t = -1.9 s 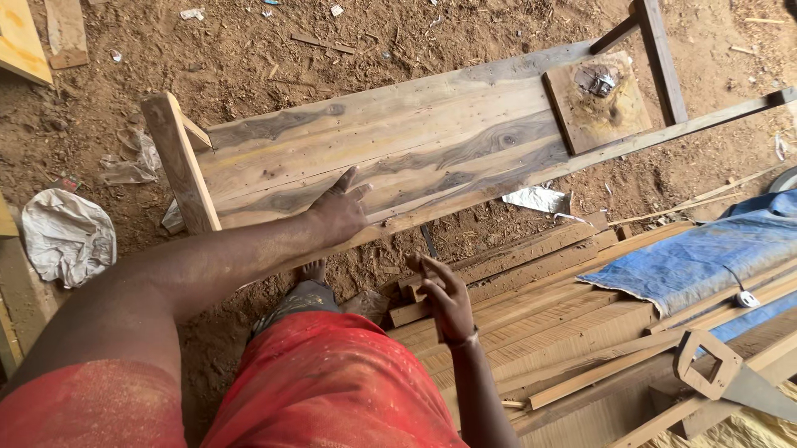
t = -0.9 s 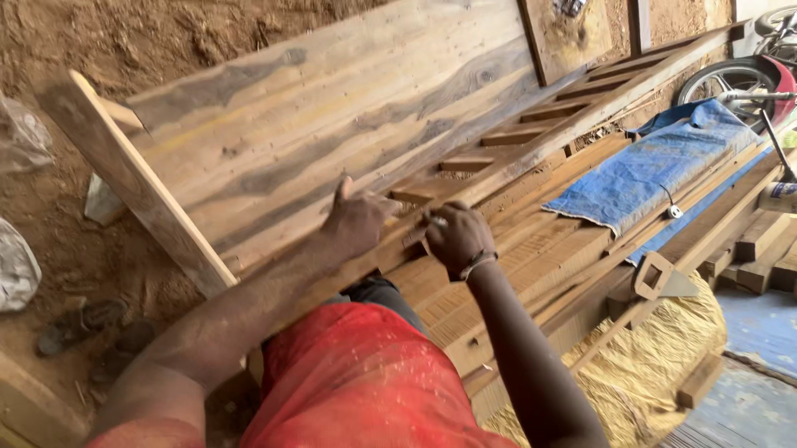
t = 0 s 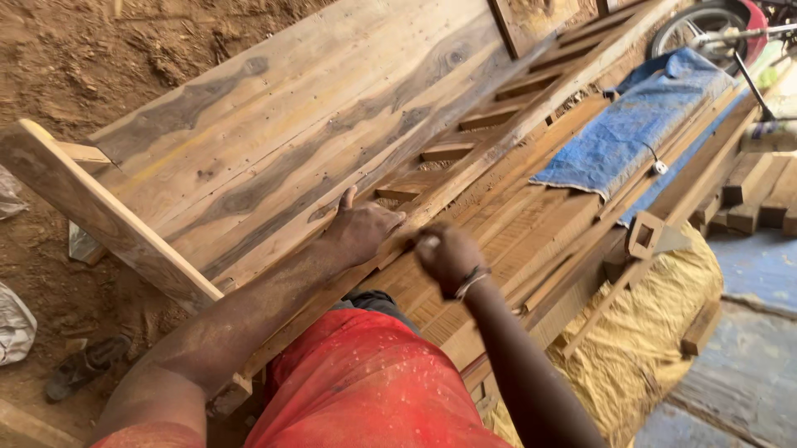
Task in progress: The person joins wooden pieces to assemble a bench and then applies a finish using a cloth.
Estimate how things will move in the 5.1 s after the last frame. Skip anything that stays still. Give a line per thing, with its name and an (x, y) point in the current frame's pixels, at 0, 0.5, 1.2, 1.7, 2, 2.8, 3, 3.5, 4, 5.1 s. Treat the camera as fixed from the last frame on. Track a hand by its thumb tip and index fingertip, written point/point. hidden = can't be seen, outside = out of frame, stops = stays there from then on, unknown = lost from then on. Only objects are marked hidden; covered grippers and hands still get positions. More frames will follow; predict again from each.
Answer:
flat metal putty scraper: (421, 241) (391, 273) (449, 291) (448, 283) (447, 285) (444, 234) (450, 193) (415, 234) (413, 292) (433, 286)
left hand: (374, 225)/(402, 211) (399, 203)/(419, 197) (389, 205)/(382, 211) (348, 216)/(337, 228) (366, 207)/(382, 208) (351, 227)/(345, 233) (344, 236)/(337, 241) (345, 215)/(351, 217) (396, 249)/(405, 191) (405, 242)/(408, 191)
right hand: (422, 240)/(417, 239) (394, 277)/(387, 269) (443, 295)/(444, 278) (441, 289)/(443, 272) (442, 290)/(444, 273) (437, 237)/(436, 229) (445, 193)/(444, 195) (415, 232)/(410, 228) (407, 293)/(405, 286) (431, 291)/(430, 277)

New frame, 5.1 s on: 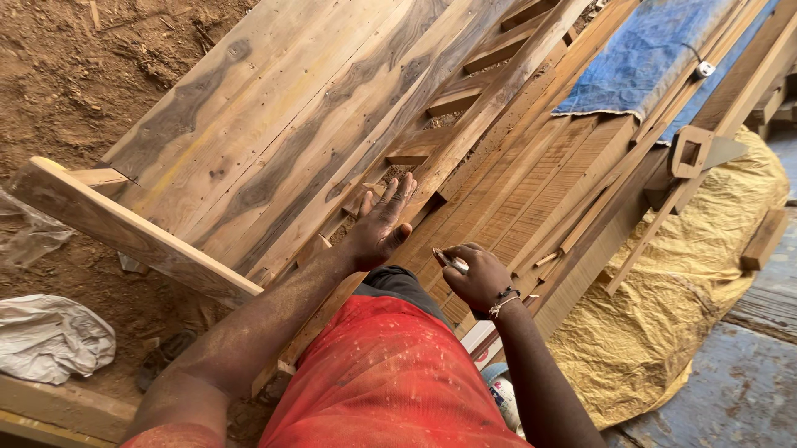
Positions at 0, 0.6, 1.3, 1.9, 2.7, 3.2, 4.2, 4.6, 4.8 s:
flat metal putty scraper: (451, 263) (450, 261) (464, 182) (474, 208) (467, 171) (460, 199) (462, 269) (467, 276) (494, 298)
left hand: (409, 229)/(406, 176) (409, 220)/(405, 166) (347, 231)/(336, 195) (370, 218)/(360, 179) (428, 172)/(439, 128) (424, 183)/(446, 132) (384, 182)/(387, 158) (389, 182)/(403, 148) (423, 222)/(474, 201)
right hand: (449, 268)/(448, 253) (447, 267)/(448, 251) (458, 195)/(464, 167) (457, 208)/(465, 189) (469, 175)/(462, 174) (465, 207)/(454, 203) (455, 268)/(451, 263) (475, 279)/(462, 268) (505, 279)/(475, 264)

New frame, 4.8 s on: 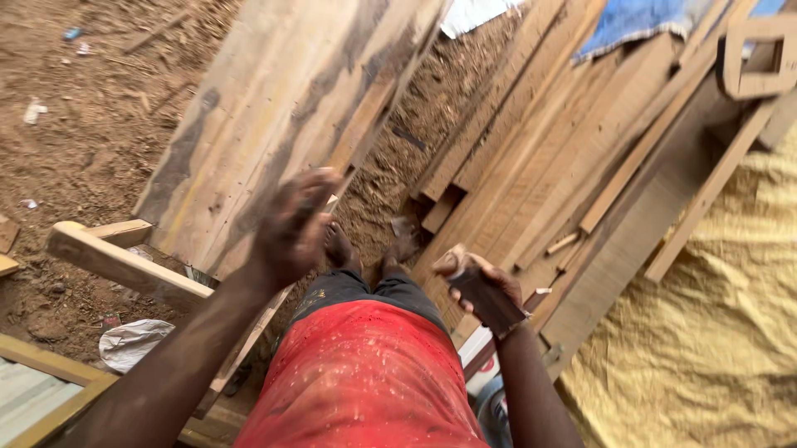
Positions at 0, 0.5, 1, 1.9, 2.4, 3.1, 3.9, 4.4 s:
flat metal putty scraper: (479, 291) (445, 337) (508, 254) (527, 167) (549, 166) (532, 154) (471, 160) (417, 182)
left hand: (323, 215)/(330, 181) (382, 297)/(413, 290) (416, 268)/(420, 226) (455, 132)/(441, 143) (487, 118)/(480, 118) (481, 141)/(479, 133) (377, 133)/(370, 146) (305, 188)/(313, 179)
right hand: (486, 267)/(455, 254) (449, 300)/(407, 290) (527, 232)/(489, 209) (543, 144)/(528, 124) (567, 144)/(554, 127) (546, 130)/(531, 117) (478, 134)/(464, 117) (420, 157)/(409, 143)

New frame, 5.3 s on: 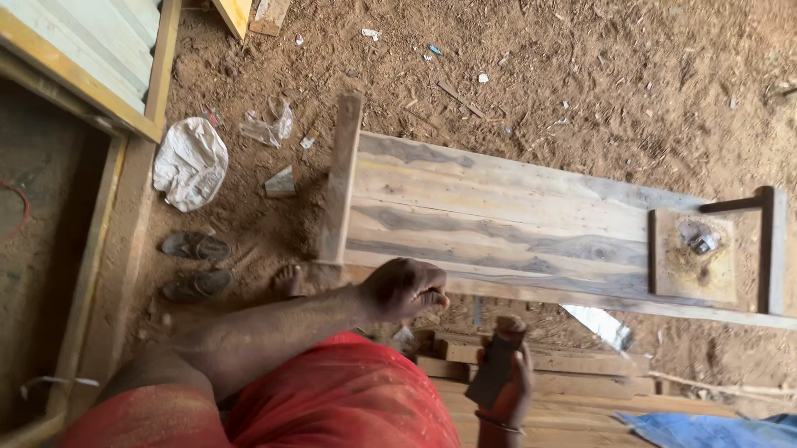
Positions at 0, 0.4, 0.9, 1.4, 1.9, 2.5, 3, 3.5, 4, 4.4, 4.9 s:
flat metal putty scraper: (494, 363) (511, 378) (531, 388) (499, 397) (506, 410) (543, 341) (454, 99) outside (552, 8) (613, 51) (743, 101)
left hand: (443, 305)/(427, 294) (418, 295)/(410, 298) (446, 274)/(443, 284) (466, 307)/(473, 308) (461, 317)/(469, 323) (385, 229)/(386, 225) (382, 74)/(394, 58) outside outside outside/(587, 5) (713, 47)/(696, 47)
right hand: (518, 354)/(514, 329) (534, 370)/(537, 340) (552, 389)/(557, 356) (519, 393)/(522, 368) (527, 410)/(530, 386) (566, 336)/(577, 308) (456, 120)/(467, 98) outside (550, 12)/(557, 9) (606, 55)/(619, 57) (742, 104)/(750, 103)

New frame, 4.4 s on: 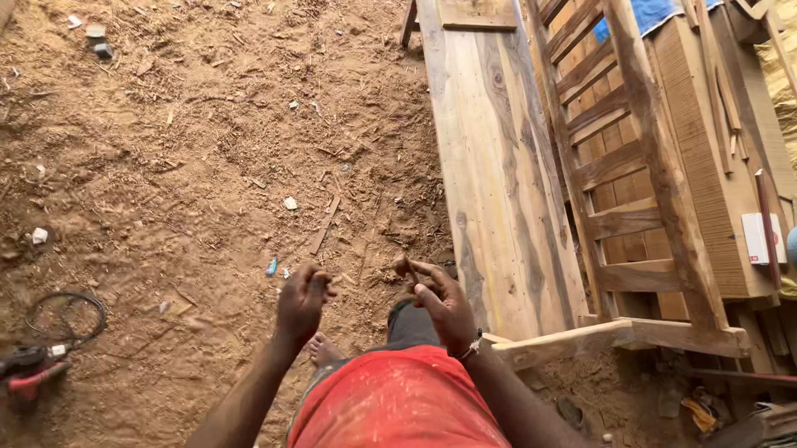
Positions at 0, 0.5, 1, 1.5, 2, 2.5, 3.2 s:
flat metal putty scraper: (410, 275) (434, 120) outside outside outside outside (393, 11)
left hand: (322, 274)/(328, 283) (372, 144)/(365, 156) (251, 15)/(244, 24) outside outside outside outside
right hand: (421, 288)/(412, 265) (441, 125)/(432, 111) outside outside outside outside (392, 12)/(398, 13)

